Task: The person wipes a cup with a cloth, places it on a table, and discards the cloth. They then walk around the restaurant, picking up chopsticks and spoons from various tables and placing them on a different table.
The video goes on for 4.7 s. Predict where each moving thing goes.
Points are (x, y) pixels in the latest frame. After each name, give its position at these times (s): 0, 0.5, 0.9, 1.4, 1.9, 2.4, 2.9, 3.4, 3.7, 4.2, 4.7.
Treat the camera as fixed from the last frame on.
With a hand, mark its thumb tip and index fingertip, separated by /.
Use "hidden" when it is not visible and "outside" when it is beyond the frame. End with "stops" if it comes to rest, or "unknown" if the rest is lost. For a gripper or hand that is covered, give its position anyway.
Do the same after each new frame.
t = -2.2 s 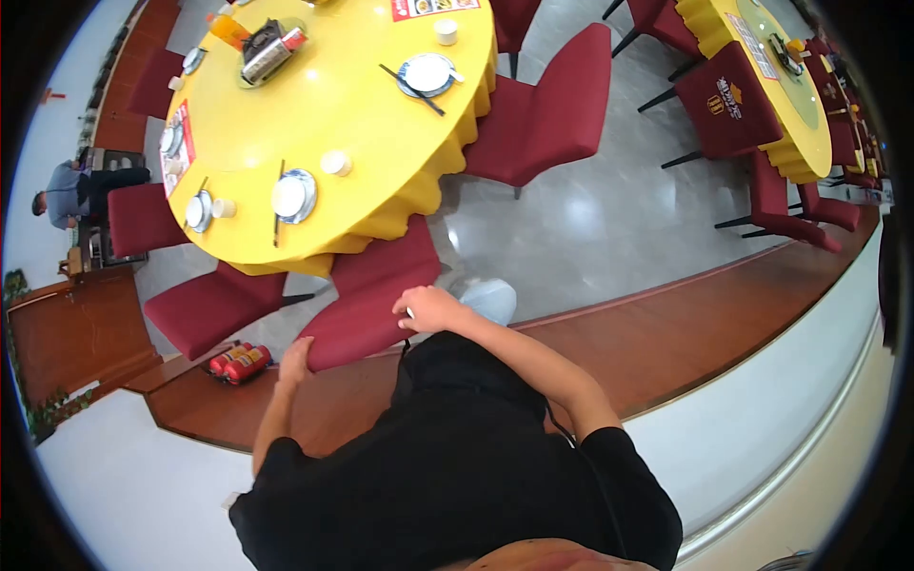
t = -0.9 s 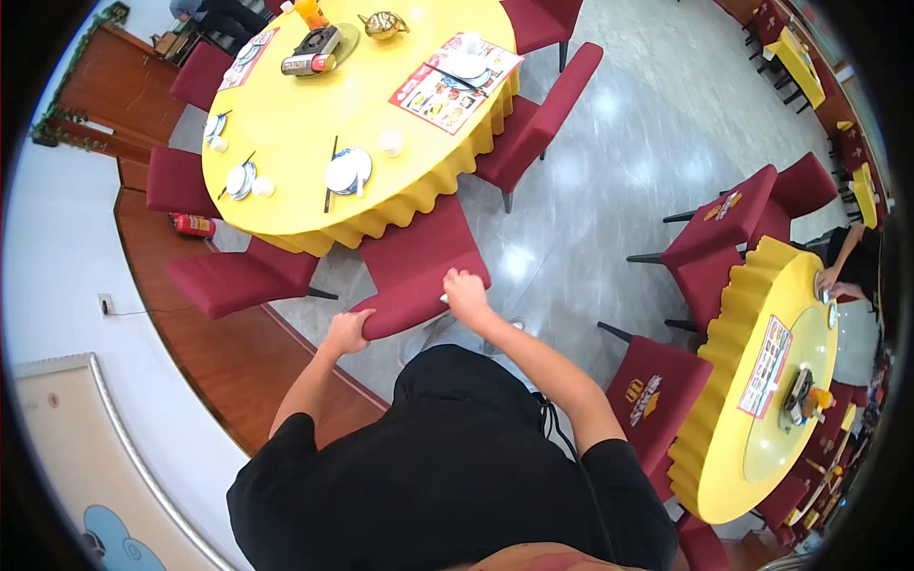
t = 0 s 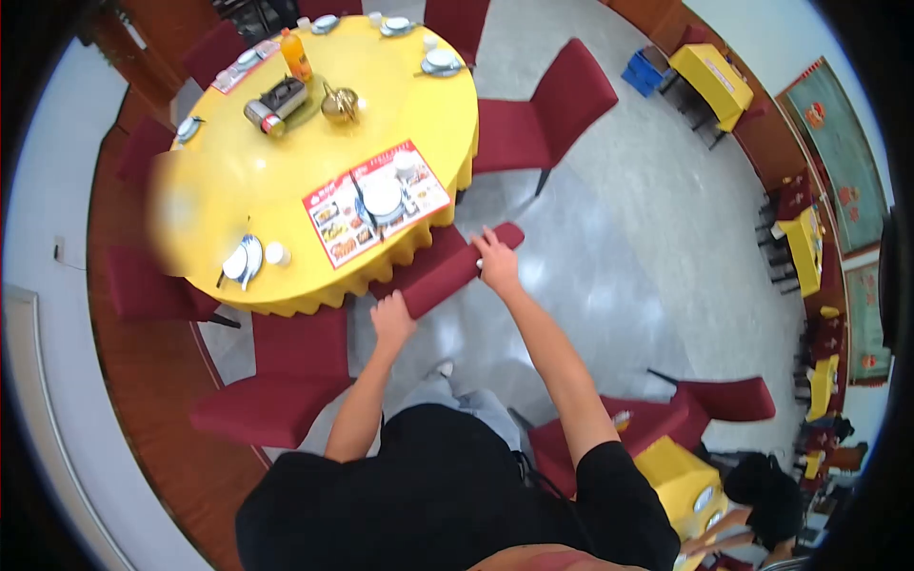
crumpled white tissue: (480, 264) (620, 244) (677, 236) (716, 231) (686, 99) (651, 19) outside outside outside outside outside
maroon covered chair: (440, 271) (442, 290) (465, 273) hidden hidden hidden hidden hidden hidden hidden hidden
left hand: (404, 314)/(398, 299) (439, 339)/(434, 322) (549, 220)/(536, 215) (680, 105)/(674, 104) (616, 84)/(617, 88) (618, 12)/(618, 15) outside outside outside outside outside
right hand: (478, 262)/(478, 241) (509, 285)/(514, 278) (629, 152)/(621, 159) (718, 224)/(714, 226) (685, 95)/(683, 97) (652, 17)/(650, 16) outside outside outside outside outside

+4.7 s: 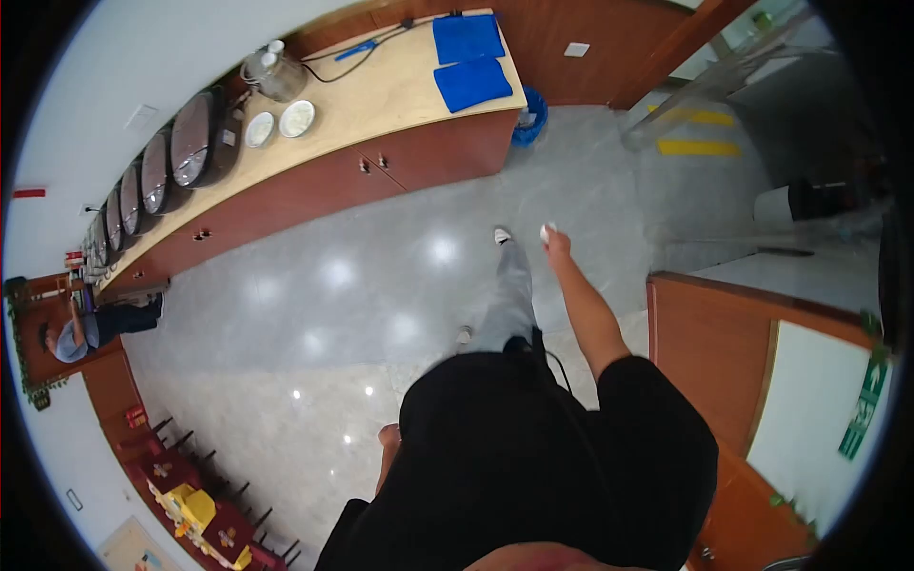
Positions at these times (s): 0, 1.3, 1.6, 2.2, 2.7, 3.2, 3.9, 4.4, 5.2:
left hand: (401, 420)/(402, 421) (433, 436)/(440, 435) (344, 464)/(346, 461) (306, 488)/(314, 487) (230, 516)/(230, 514) (234, 517)/(235, 516) (197, 520)/(197, 518) (154, 499)/(155, 499) (136, 473)/(137, 474)
right hand: (545, 226)/(546, 231) (363, 310)/(368, 310) (287, 384)/(290, 384) (218, 446)/(221, 445) (204, 446)/(206, 446) (179, 467)/(180, 467) (165, 475)/(167, 476) (155, 450)/(156, 450) (122, 447)/(124, 446)

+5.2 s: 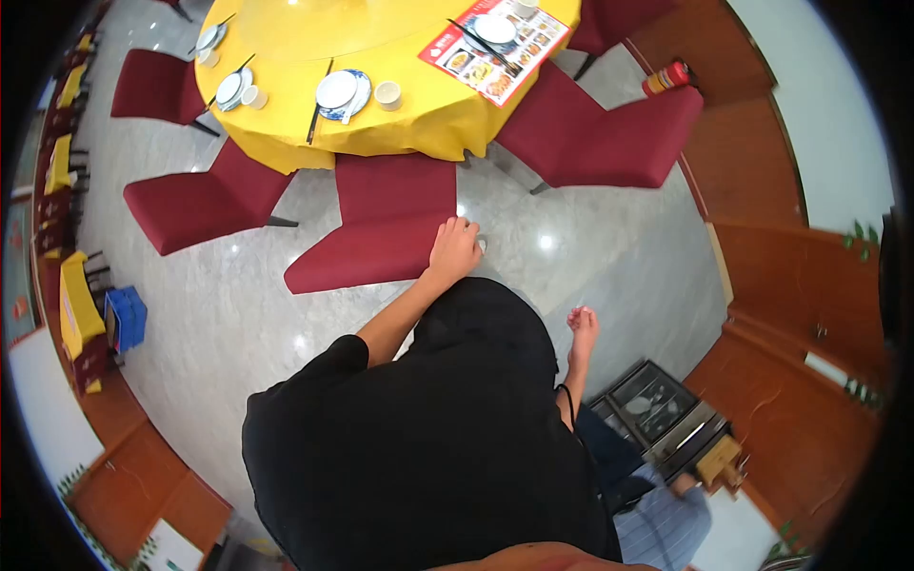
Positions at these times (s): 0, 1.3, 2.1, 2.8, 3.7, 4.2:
small white cup: (387, 94) (389, 92) (349, 20) stops
small white cup: (526, 7) (527, 1) outside outside stops
left hand: (477, 246)/(476, 236) (401, 74)/(377, 72) (362, 7)/(341, 8) (436, 37)/(432, 41) (732, 177)/(728, 176) (747, 151)/(744, 151)
right hand: (584, 311)/(578, 308) outside outside outside (756, 261)/(750, 269) (776, 198)/(776, 208)

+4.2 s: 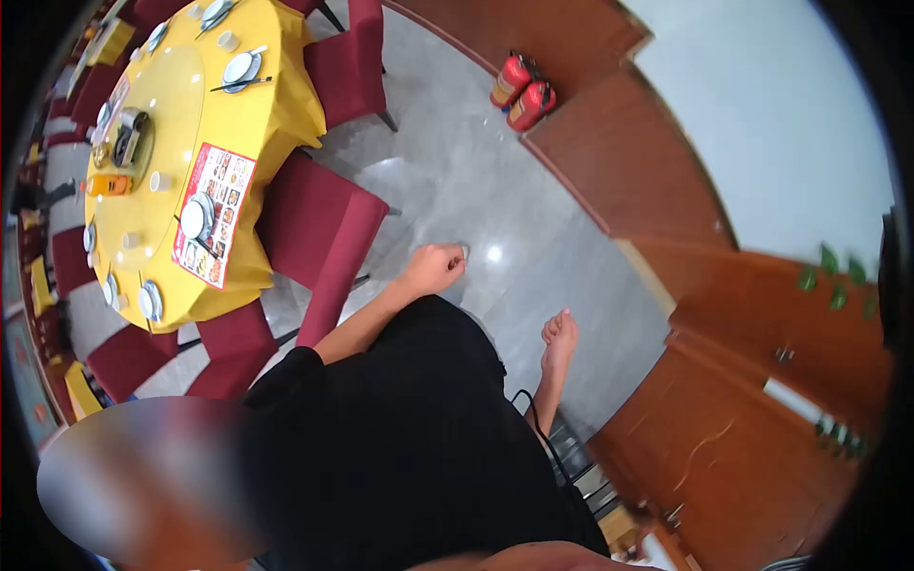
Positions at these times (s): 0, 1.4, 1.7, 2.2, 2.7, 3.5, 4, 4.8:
small white cup: (228, 40) (228, 40) (228, 40) (228, 40) (228, 40) (190, 69) (178, 102) (179, 104)
small white cup: (196, 11) (196, 11) (196, 11) (196, 11) (196, 11) (192, 15) (167, 51) (171, 61)
left hand: (461, 263)/(456, 263) outside outside outside (234, 7)/(215, 24) (184, 54)/(176, 68) (172, 84)/(165, 99) outside
right hand: (568, 309)/(562, 330) outside outside outside outside (190, 13)/(179, 18) (165, 45)/(154, 53) (187, 1)/(182, 9)

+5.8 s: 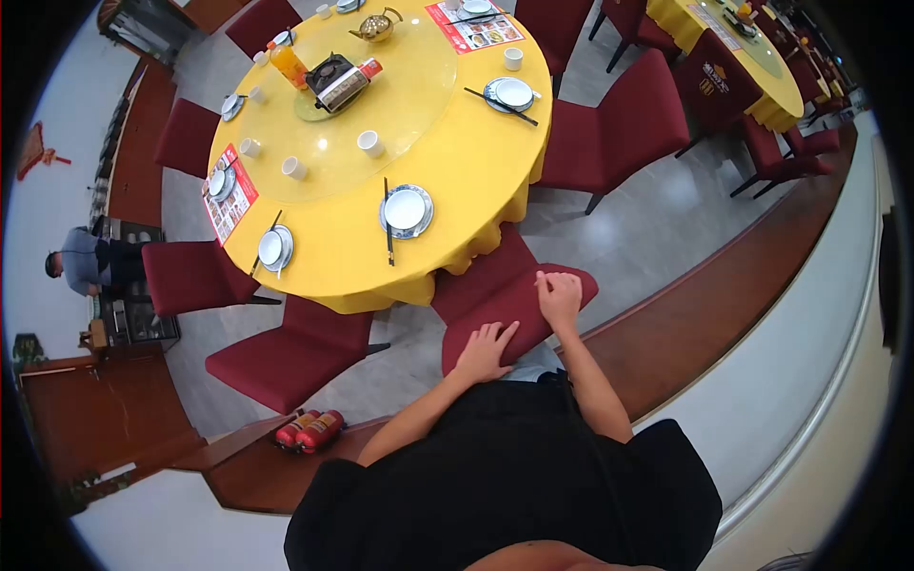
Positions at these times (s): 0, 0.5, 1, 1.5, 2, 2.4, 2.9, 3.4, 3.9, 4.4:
small white cup: (513, 59) (513, 59) (513, 59) (513, 59) (513, 59) (513, 59) (513, 59) (513, 59) (512, 54) (472, 50)
left hand: (511, 368)/(519, 323) (534, 350)/(529, 305) (699, 189)/(701, 188) (697, 90)/(692, 79) (678, 67)/(674, 69) (670, 63)/(668, 67) (658, 61)/(660, 66) (590, 20)/(579, 24) (511, 38)/(492, 39) (469, 32)/(457, 37)
right hand: (540, 275)/(544, 285) (636, 234)/(637, 249) (723, 222)/(717, 225) (728, 213)/(721, 217) (720, 153)/(718, 156) (677, 64)/(675, 71) outside outside outside outside

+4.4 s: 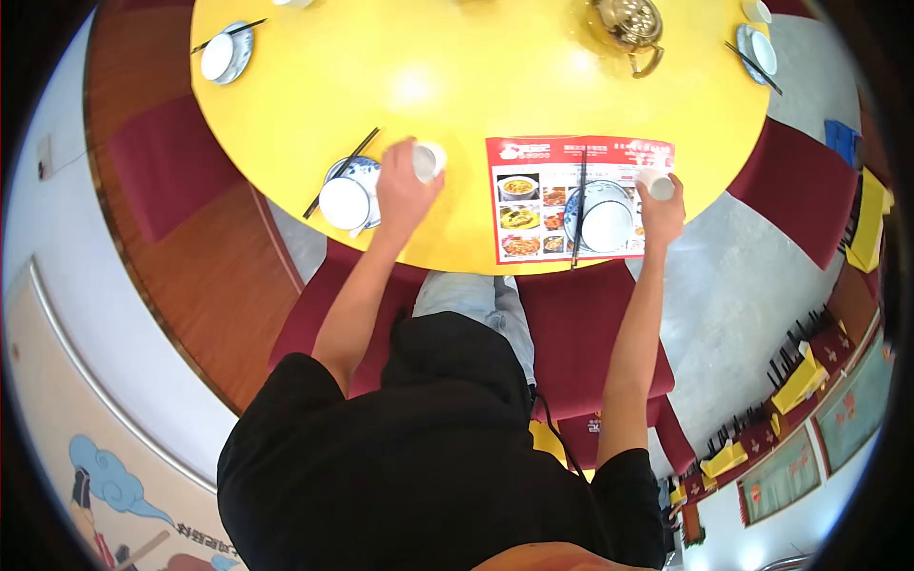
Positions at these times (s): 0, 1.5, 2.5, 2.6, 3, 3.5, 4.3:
small white cup: (426, 161) (580, 99) stops
left hand: (440, 172)/(416, 142) (548, 416)/(541, 411) (615, 430)/(622, 418) (635, 422)/(641, 409) (685, 361)/(683, 354) (720, 332)/(715, 334) (838, 219)/(835, 216)
right hand: (641, 185)/(673, 177) (582, 439)/(569, 442) (616, 467)/(606, 472) (637, 462)/(630, 464) (653, 406)/(647, 408) (742, 368)/(739, 364) (830, 261)/(826, 259)

